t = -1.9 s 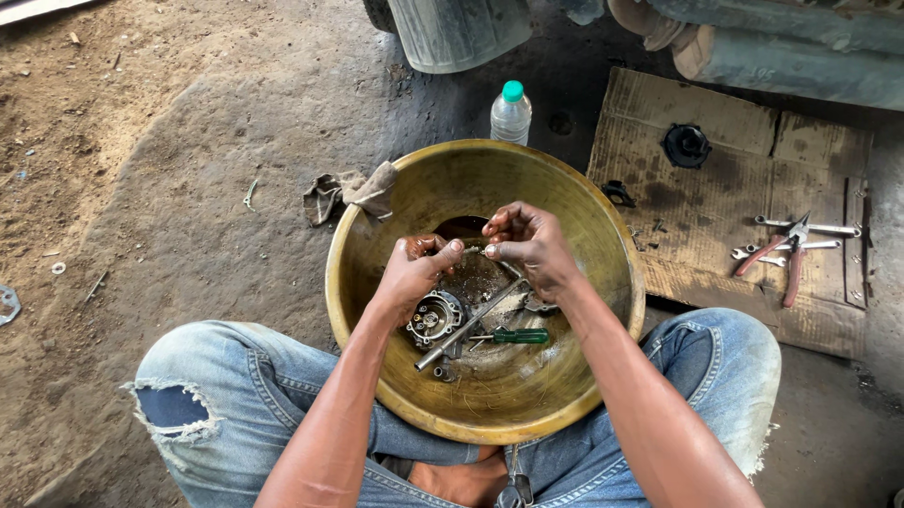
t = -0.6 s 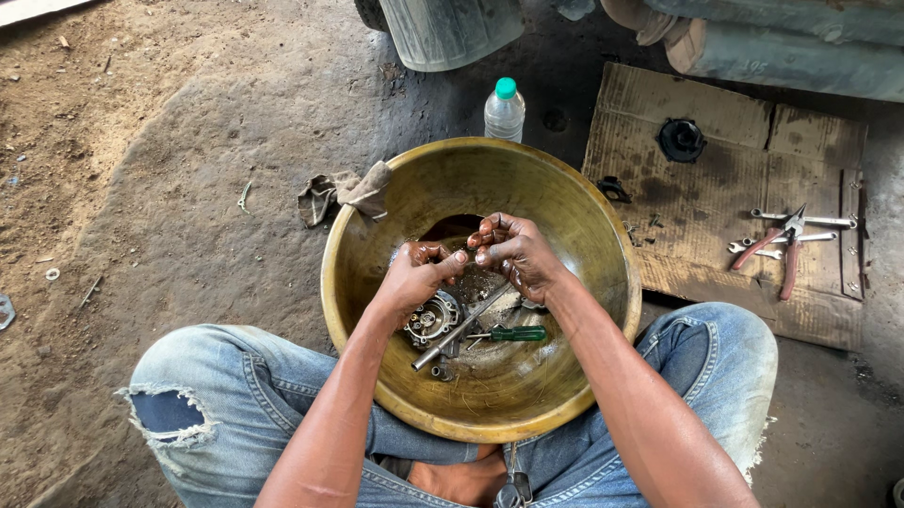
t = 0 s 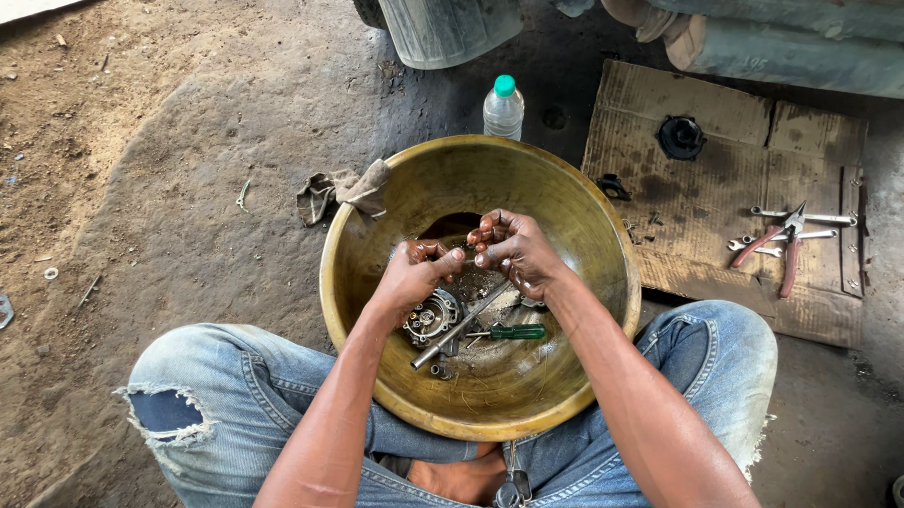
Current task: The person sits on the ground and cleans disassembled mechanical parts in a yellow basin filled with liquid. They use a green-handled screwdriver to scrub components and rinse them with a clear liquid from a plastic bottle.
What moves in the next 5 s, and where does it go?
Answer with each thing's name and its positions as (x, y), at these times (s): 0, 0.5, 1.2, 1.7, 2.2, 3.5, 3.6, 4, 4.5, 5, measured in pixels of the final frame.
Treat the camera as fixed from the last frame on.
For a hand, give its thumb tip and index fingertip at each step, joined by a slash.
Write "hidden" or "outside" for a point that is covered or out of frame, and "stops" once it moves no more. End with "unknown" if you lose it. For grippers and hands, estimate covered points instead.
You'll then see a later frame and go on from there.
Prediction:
handful of small screws and metal parts: hidden hidden hidden hidden hidden hidden hidden hidden (423, 263) (378, 266)
left hand: (462, 253)/(456, 273) (452, 247)/(446, 267) (449, 245)/(442, 265) (446, 244)/(440, 261) (440, 243)/(432, 259) (441, 247)/(417, 246) (449, 257)/(431, 265) (454, 266)/(446, 267) (407, 230)/(426, 241) (368, 235)/(383, 242)
right hand: (483, 254)/(489, 229) (489, 250)/(493, 214) (492, 249)/(500, 211) (493, 245)/(502, 208) (494, 243)/(505, 206) (497, 244)/(498, 206) (492, 251)/(490, 209) (480, 249)/(470, 233) (476, 237)/(466, 230) (407, 219)/(416, 231)

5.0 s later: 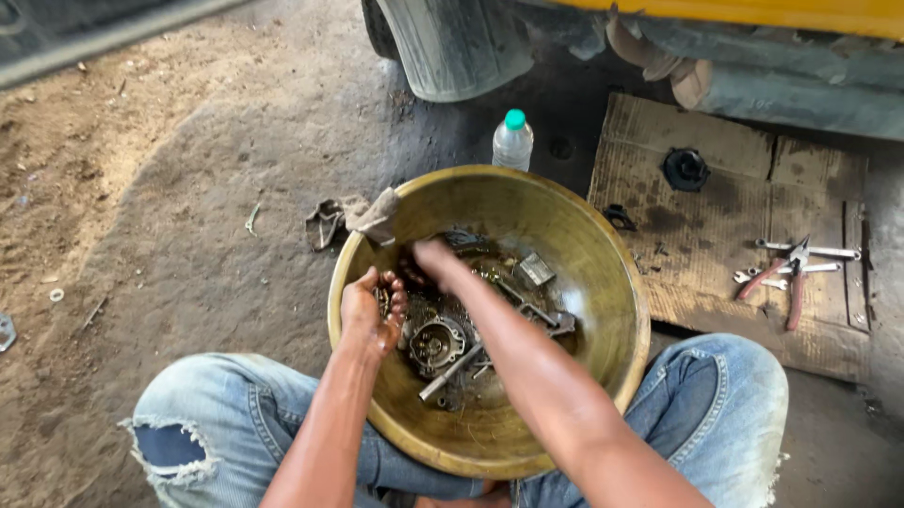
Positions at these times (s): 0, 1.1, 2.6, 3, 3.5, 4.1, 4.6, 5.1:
handful of small screws and metal parts: (383, 299) hidden hidden hidden (453, 291) (415, 285) (425, 288) (430, 290)
left hand: (374, 267)/(388, 275) (450, 249)/(469, 255) (459, 250)/(484, 246) (440, 248)/(468, 242) (437, 264)/(455, 258) (401, 258)/(420, 262) (417, 257)/(443, 261) (411, 252)/(448, 254)
right hand: (411, 249)/(419, 260) (473, 269)/(451, 264) (482, 240)/(461, 256) (462, 242)/(445, 265) (480, 255)/(464, 220) (512, 310)/(509, 302) (522, 305)/(525, 300) (474, 284)/(474, 279)

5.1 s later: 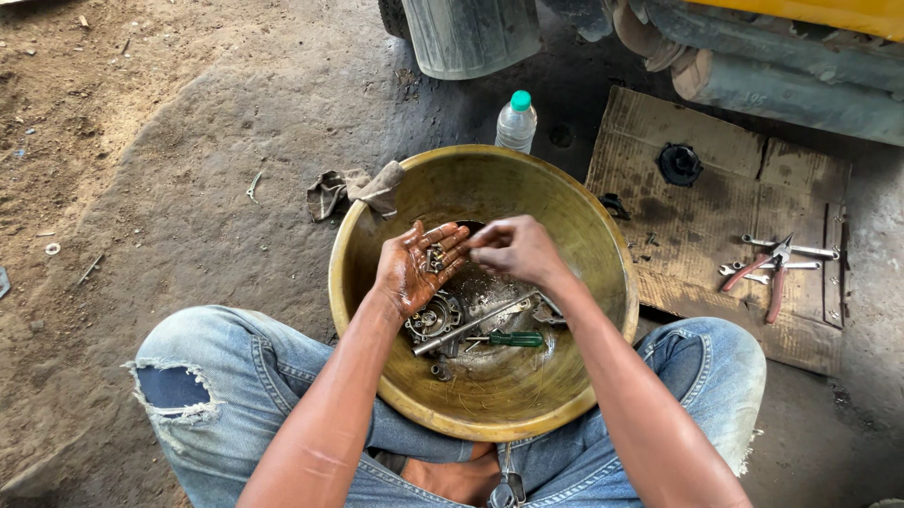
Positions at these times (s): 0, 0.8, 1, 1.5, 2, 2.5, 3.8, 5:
clear plastic bottle with green cap: (516, 124) (516, 124) (516, 124) (522, 129) (544, 176) (550, 207) (548, 220) (582, 197)
handful of small screws and metal parts: (434, 258) (428, 255) (427, 254) (423, 266) (448, 274) (441, 276) hidden (433, 273)
left hand: (418, 220)/(454, 225) (437, 226)/(451, 238) (413, 217)/(441, 234) (416, 230)/(437, 236) (435, 230)/(471, 243) (426, 237)/(457, 242) (394, 240)/(400, 255) (433, 245)/(452, 231)
right hand: (477, 255)/(477, 250) (532, 178)/(531, 172) (576, 117)/(553, 131) (546, 94)/(514, 123) (514, 218)/(506, 191) (508, 237)/(533, 188) (514, 258)/(528, 196) (532, 224)/(552, 187)

